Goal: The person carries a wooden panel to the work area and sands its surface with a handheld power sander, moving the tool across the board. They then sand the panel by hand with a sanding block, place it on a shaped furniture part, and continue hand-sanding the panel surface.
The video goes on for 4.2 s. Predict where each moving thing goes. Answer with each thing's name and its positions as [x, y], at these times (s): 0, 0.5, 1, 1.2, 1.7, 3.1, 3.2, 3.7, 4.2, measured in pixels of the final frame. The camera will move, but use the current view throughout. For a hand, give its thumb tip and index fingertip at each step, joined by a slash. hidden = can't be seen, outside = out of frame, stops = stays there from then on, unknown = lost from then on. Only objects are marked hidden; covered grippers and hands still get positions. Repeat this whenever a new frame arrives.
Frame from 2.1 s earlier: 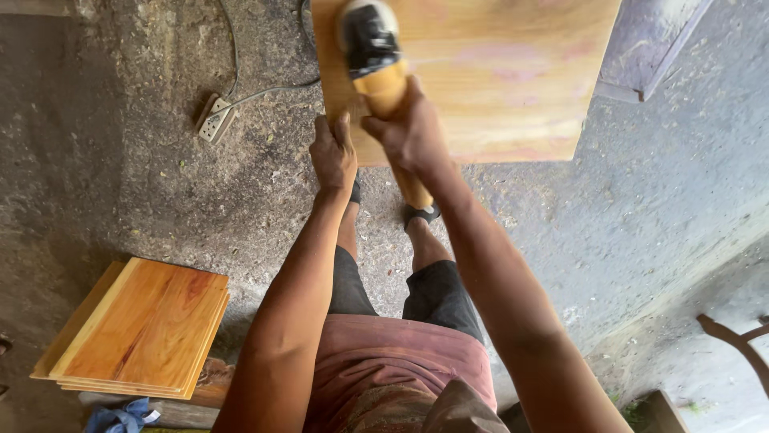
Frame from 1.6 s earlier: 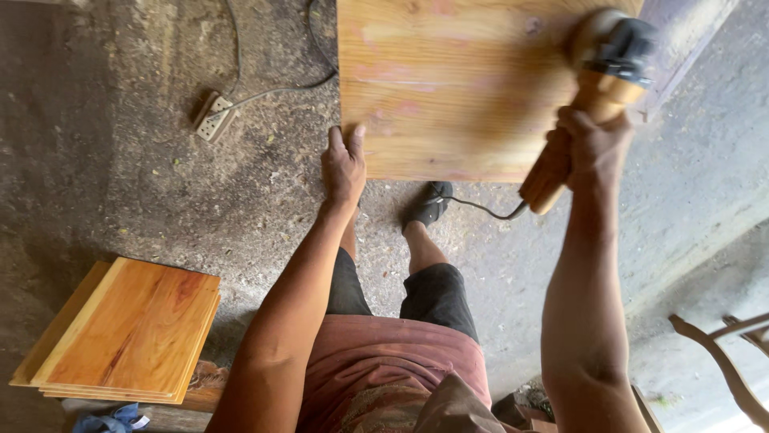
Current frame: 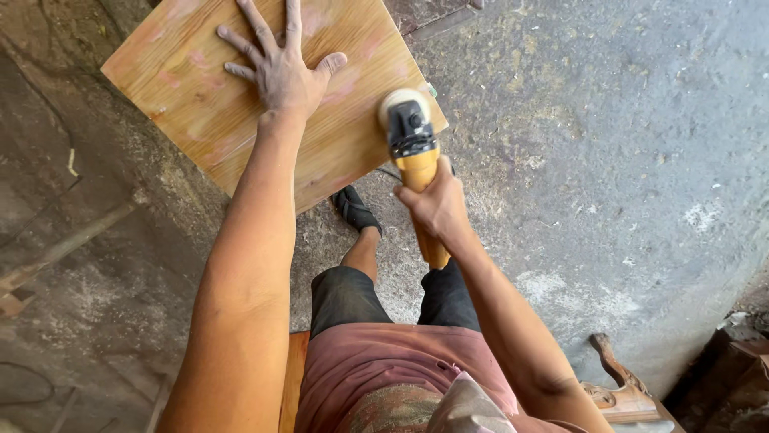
square wooden panel: [274, 75] [272, 81] [300, 129] [128, 139] [78, 36] [89, 38] [117, 65] [167, 180] [281, 125]
yellow corded power sander: [418, 174] [467, 178] [584, 206] [566, 220] [452, 211] [484, 214] [506, 230] [555, 256] [551, 247]
left hand: [351, 56]/outside [357, 64]/[331, 15] [351, 148]/[356, 99] [186, 98]/[204, 57] [242, 24]/outside [232, 19]/outside [212, 20]/outside [48, 200]/[18, 190] [279, 195]/[292, 176]
right hand: [408, 195]/[434, 172] [451, 183]/[476, 156] [558, 207]/[568, 187] [547, 225]/[545, 197] [458, 234]/[424, 181] [487, 220]/[468, 181] [503, 233]/[486, 199] [555, 271]/[544, 241] [539, 270]/[535, 234]

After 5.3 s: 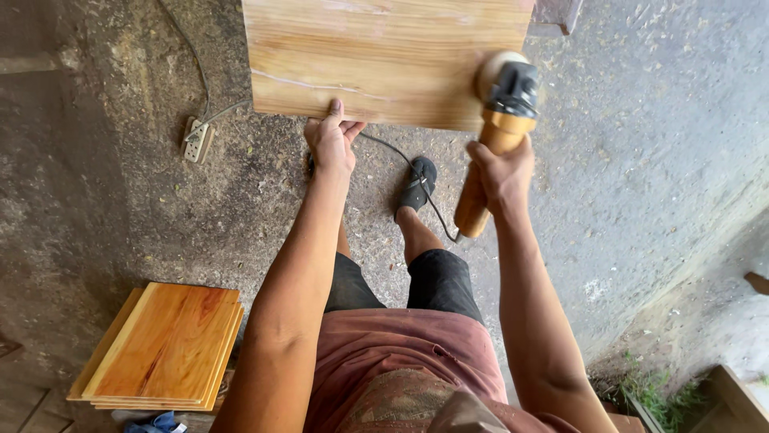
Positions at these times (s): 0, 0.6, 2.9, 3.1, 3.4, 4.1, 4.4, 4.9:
square wooden panel: [387, 34] [383, 26] hidden [331, 4] outside outside [437, 21] [339, 425]
yellow corded power sander: [499, 144] [447, 146] hidden hidden [172, 52] stops
left hand: [334, 90]/[337, 90] [408, 239]/[387, 188] unknown
right hand: [460, 144]/[482, 127] [398, 165]/[416, 147] unknown

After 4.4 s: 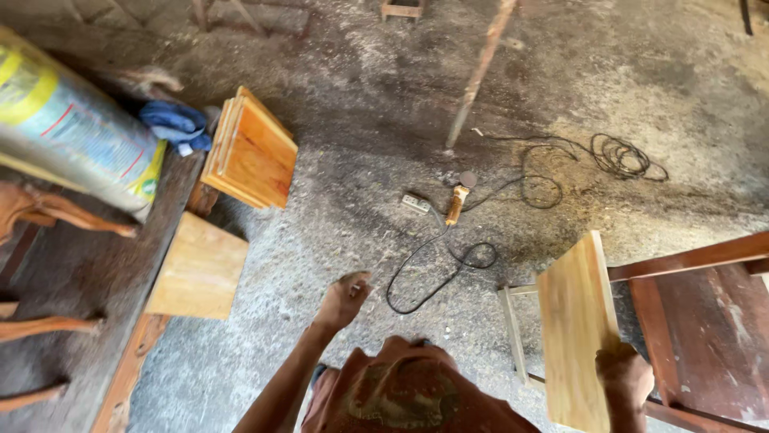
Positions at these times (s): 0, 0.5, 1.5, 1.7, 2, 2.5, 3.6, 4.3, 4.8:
square wooden panel: [579, 337] [353, 305] outside outside outside outside stops
sanding block with reddish sandpaper: hidden hidden hidden hidden hidden outside outside [33, 298] [35, 280]
left hand: [366, 289]/[367, 277] [250, 347]/[232, 321] outside outside outside outside outside [29, 312]/[19, 305] [29, 291]/[16, 288]
right hand: [589, 349]/[601, 356] [384, 326]/[393, 314] [6, 177]/[11, 176] outside outside outside outside [21, 306]/[30, 301] [28, 290]/[35, 278]

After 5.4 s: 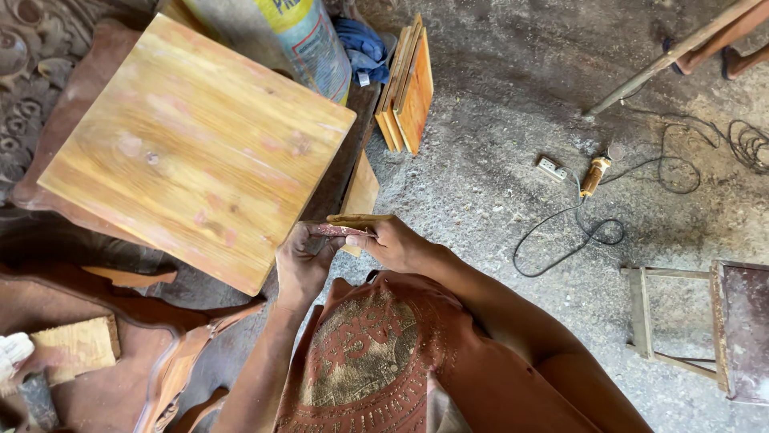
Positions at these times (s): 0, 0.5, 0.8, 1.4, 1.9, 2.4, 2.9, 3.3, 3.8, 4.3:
square wooden panel: [198, 150] [198, 150] [198, 150] [198, 150] [198, 150] [198, 150] [198, 150] [198, 150] [198, 153] [217, 147]
sanding block with reddish sandpaper: [342, 226] [331, 215] [347, 170] [342, 148] [313, 169] [300, 118] [308, 142] [319, 135] [357, 106] [311, 149]
left hand: [340, 239]/[326, 235] [325, 227]/[308, 227] [337, 186]/[324, 179] [331, 162]/[316, 153] [304, 180]/[272, 168] [212, 157]/[180, 131] [203, 153]/[170, 129] [305, 196]/[256, 153] [284, 228]/[268, 190] [217, 137]/[162, 148]
right hand: [349, 236]/[335, 218] [334, 224]/[315, 212] [352, 185]/[334, 170] [353, 167]/[327, 149] [316, 165]/[305, 163] [282, 151]/[277, 115] [301, 164]/[290, 131] [315, 153]/[302, 137] [339, 107]/[327, 94] [302, 137]/[287, 128]

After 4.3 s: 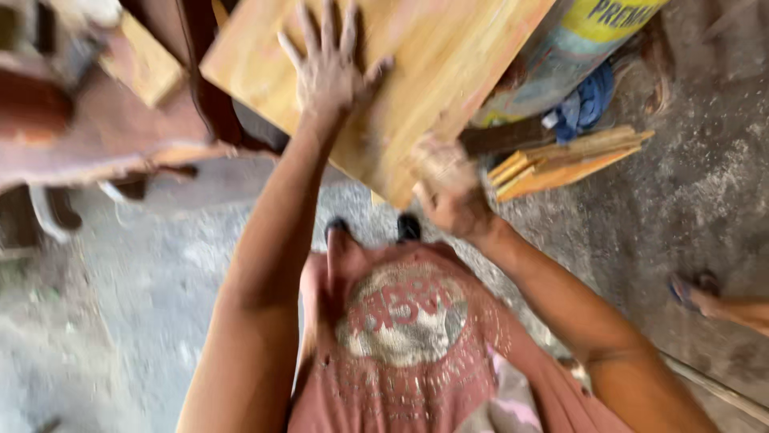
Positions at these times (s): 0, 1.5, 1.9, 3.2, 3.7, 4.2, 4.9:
square wooden panel: [384, 48] [376, 39] [376, 39] [376, 39] [376, 39] [376, 39] [399, 17]
sanding block with reddish sandpaper: [435, 162] [521, 62] [503, 71] hidden hidden outside [496, 58]
left hand: [392, 54]/[346, 2] [392, 54]/outside [391, 53]/outside [387, 142]/[362, 100] [381, 144]/[349, 112] [378, 160]/[334, 140] [359, 149]/[330, 134]
right hand: [443, 148]/[443, 124] [492, 63]/[491, 34] [477, 79]/[477, 52] unknown

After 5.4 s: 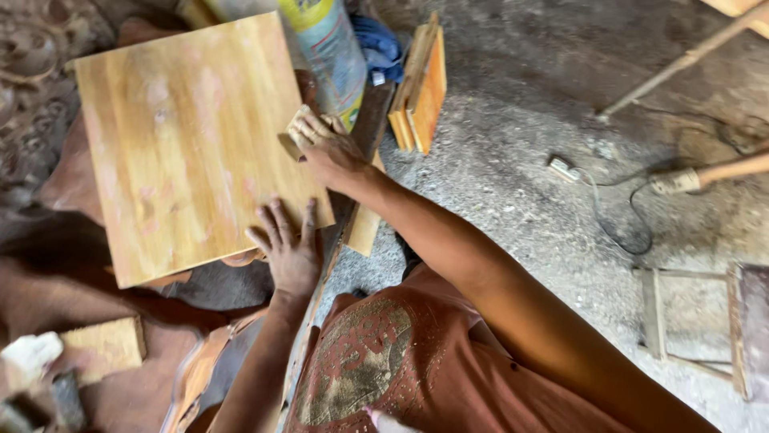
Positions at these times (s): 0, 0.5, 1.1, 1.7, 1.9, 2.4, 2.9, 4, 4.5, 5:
square wooden panel: [198, 144] [200, 150] [213, 149] [218, 131] [221, 131] [224, 144] [223, 142] [239, 121] [237, 153] [237, 153]
sanding block with reddish sandpaper: [308, 136] [321, 147] [339, 152] [340, 168] [345, 186] [354, 182] [303, 220] [276, 212] [265, 201] [276, 317]
left hand: [317, 229]/[308, 198] [280, 244]/[226, 228] [305, 252]/[246, 223] [294, 218]/[256, 185] [326, 226]/[283, 183] [295, 236]/[289, 199] [287, 225]/[296, 211] [194, 191]/[158, 210] [345, 352]/[361, 352] outside/[442, 431]
right hand: [297, 158]/[289, 126] [312, 153]/[316, 138] [307, 171]/[319, 188] [337, 184]/[339, 192] [346, 196]/[349, 188] [351, 197]/[346, 187] [317, 232]/[295, 209] [293, 222]/[274, 222] [278, 215]/[256, 213] [286, 328]/[279, 338]

